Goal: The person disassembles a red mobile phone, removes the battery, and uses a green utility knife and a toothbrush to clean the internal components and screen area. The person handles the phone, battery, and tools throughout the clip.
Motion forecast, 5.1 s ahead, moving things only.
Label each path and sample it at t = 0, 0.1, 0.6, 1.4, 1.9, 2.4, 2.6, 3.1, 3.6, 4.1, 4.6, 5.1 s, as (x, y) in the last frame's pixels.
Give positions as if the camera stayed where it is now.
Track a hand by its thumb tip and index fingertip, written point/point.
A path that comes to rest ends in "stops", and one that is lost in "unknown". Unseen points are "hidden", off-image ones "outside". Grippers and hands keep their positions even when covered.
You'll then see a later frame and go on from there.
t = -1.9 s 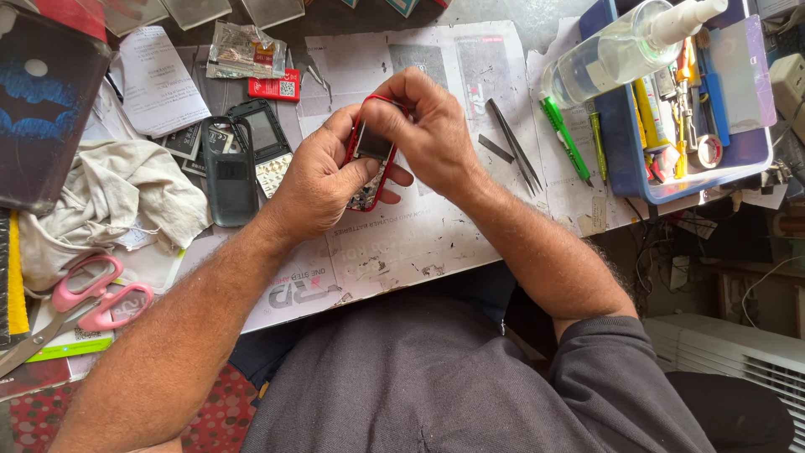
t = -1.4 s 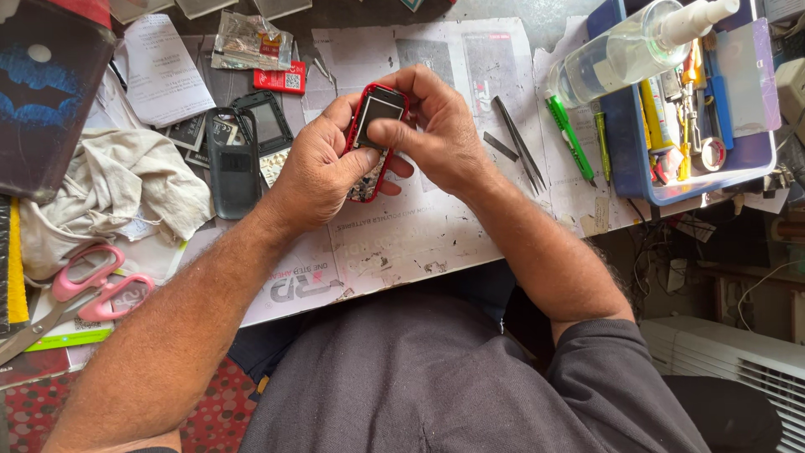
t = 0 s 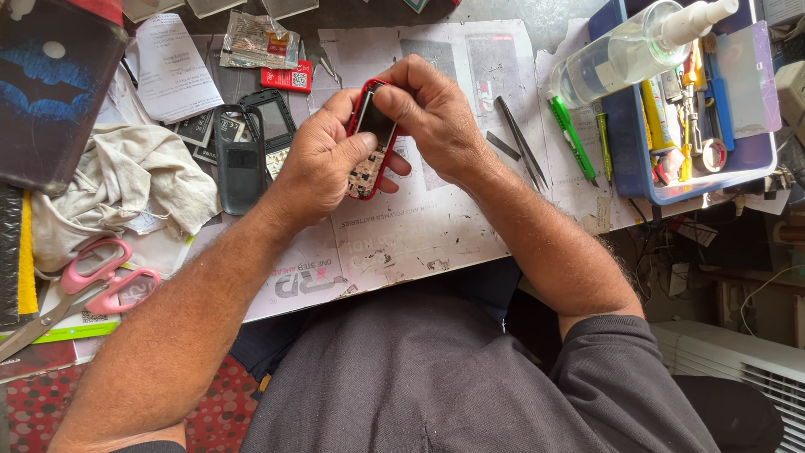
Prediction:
red mobile phone: (372, 140) (369, 137) (365, 134) (362, 125) (364, 132) (372, 144) (371, 166) (377, 147) (383, 153) stops
left hand: (372, 134)/(388, 97) (368, 132)/(385, 95) (363, 127)/(378, 94) (358, 154)/(368, 70) (363, 160)/(379, 80) (364, 166)/(393, 100) (380, 167)/(400, 130) (376, 168)/(398, 101) (382, 176)/(408, 114) (387, 172)/(407, 119) (389, 175)/(410, 132) (389, 173)/(410, 127)
right hand: (378, 95)/(378, 94) (379, 113)/(373, 89) (375, 136)/(370, 79) (370, 143)/(387, 91) (418, 97)/(420, 52) (486, 71)/(422, 48) (408, 117)/(313, 85) (481, 57)/(376, 18) (501, 16)/outside (448, 30)/outside (437, 64)/(346, 40) (439, 45)/(358, 18)

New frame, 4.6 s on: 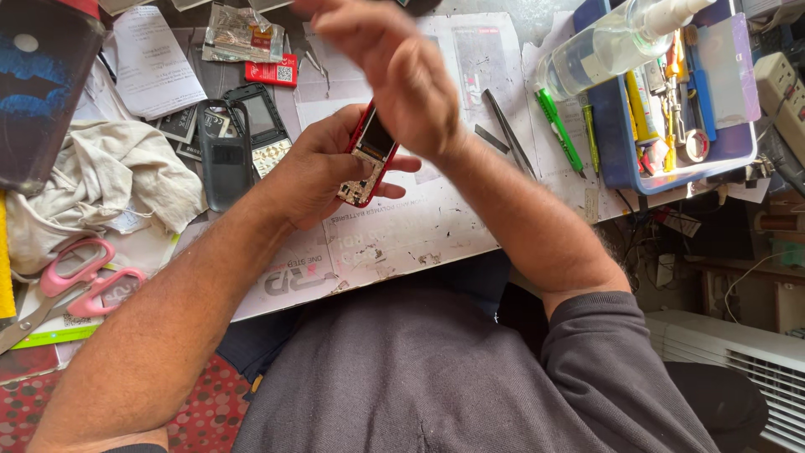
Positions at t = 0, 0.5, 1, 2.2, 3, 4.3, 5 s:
left hand: (376, 169)/(396, 125) (376, 168)/(396, 121) (368, 174)/(398, 117) (349, 160)/(382, 112) (368, 135)/(388, 121) (361, 131)/(380, 115) (365, 142)/(387, 116)
right hand: (416, 55)/(324, 32) (418, 35)/(336, 9) (441, 3)/outside (457, 49)/(468, 52) (458, 40)/(474, 43) (458, 42)/(473, 45) (573, 64)/(603, 49)

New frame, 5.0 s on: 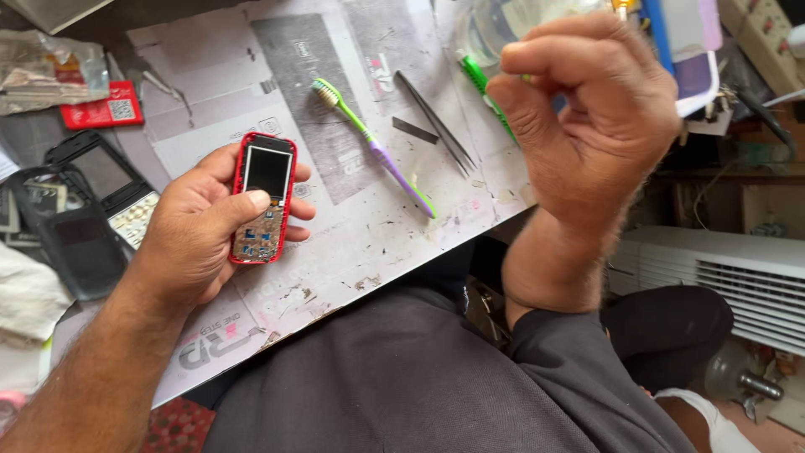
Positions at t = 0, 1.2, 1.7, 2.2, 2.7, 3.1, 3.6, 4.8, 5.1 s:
red mobile phone: (263, 198) (279, 205) stops
green utility knife: (483, 88) (395, 157) (417, 143) (389, 160) stops
green and purple toothbrush: (375, 146) (375, 146) (385, 108) stops
left hand: (261, 197)/(284, 150) (272, 191)/(293, 163) (272, 188)/(289, 158) stops
right hand: (485, 83)/(519, 59) (375, 164)/(375, 143) (394, 145)/(392, 126) (357, 171)/(354, 149) (357, 173)/(351, 150) (356, 173)/(351, 150) (360, 169)/(355, 148) stops

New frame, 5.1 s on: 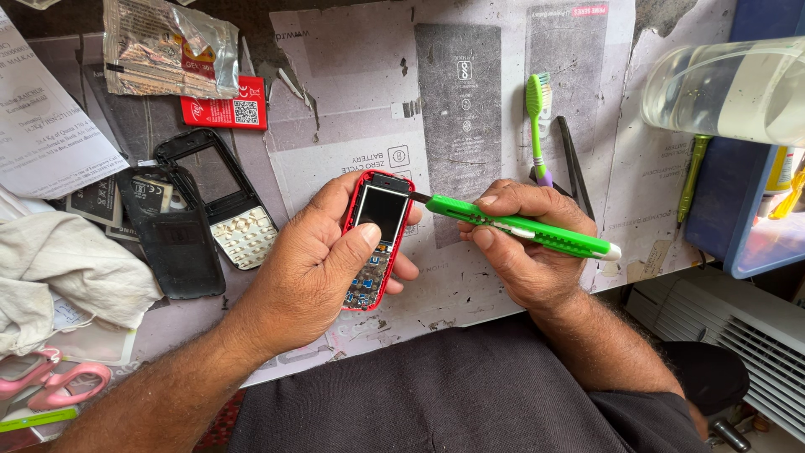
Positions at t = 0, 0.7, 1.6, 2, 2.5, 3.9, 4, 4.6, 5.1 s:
red mobile phone: (375, 242) (375, 241) (376, 241) (380, 253) (383, 256) stops
green utility knife: (521, 228) (521, 228) (519, 228) (516, 232) (506, 236) (510, 220) stops
left hand: (373, 226)/(396, 185) (373, 226)/(396, 185) (373, 229)/(394, 185) (378, 244)/(396, 186) (379, 247)/(403, 195) (383, 253)/(405, 201) stops
right hand: (478, 229)/(486, 205) (477, 228)/(485, 206) (476, 231)/(484, 208) (474, 238)/(480, 214) (463, 241)/(466, 213) (479, 234)/(475, 204) stops

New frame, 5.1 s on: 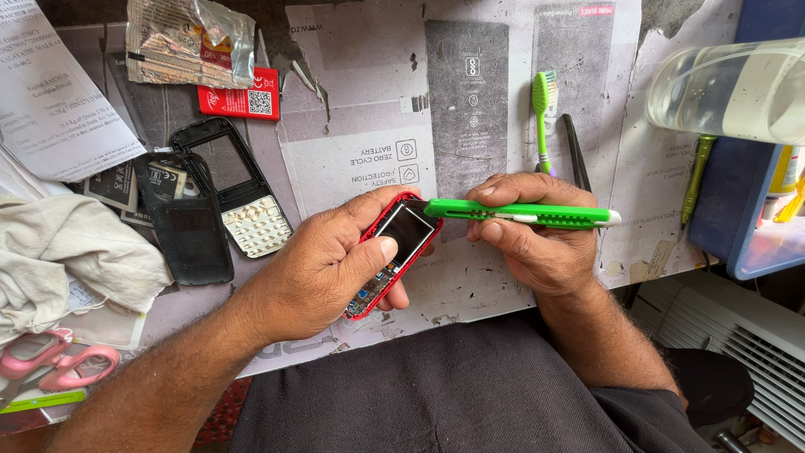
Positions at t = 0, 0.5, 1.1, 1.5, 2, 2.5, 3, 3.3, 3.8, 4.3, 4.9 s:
left hand: (391, 247)/(414, 197) (391, 247)/(414, 197) (391, 247)/(414, 199) (391, 247)/(414, 197) (388, 242)/(409, 189) (380, 243)/(405, 181) stops

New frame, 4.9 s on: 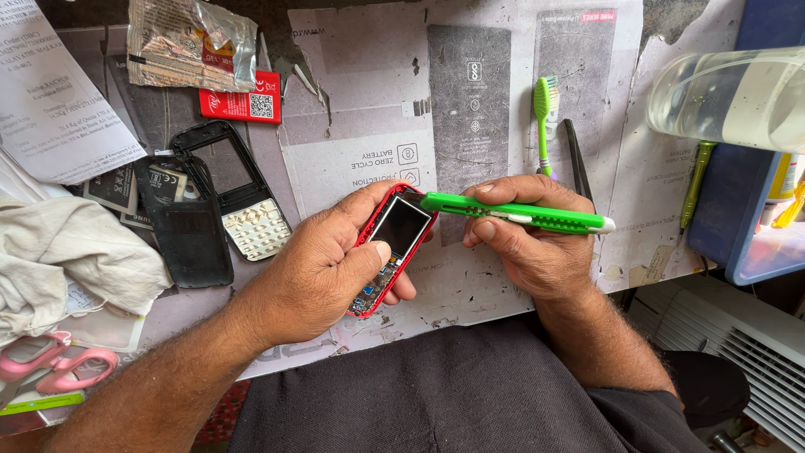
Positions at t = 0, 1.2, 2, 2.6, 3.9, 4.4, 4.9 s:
red mobile phone: (390, 249) (400, 282) (402, 284) (401, 284) (402, 280) (397, 265) (392, 263)
green utility knife: (516, 214) (527, 200) (520, 194) (518, 193) (523, 194) (555, 274) (550, 291)
left hand: (382, 250)/(406, 185) (396, 284)/(426, 272) (395, 284)/(427, 268) (396, 282)/(429, 271) (395, 283)/(426, 262) (386, 252)/(422, 241) (378, 249)/(417, 226)
right hand: (486, 226)/(485, 196) (501, 216)/(504, 186) (496, 217)/(501, 180) (495, 216)/(498, 178) (503, 215)/(509, 184) (510, 262)/(539, 248) (506, 271)/(546, 262)

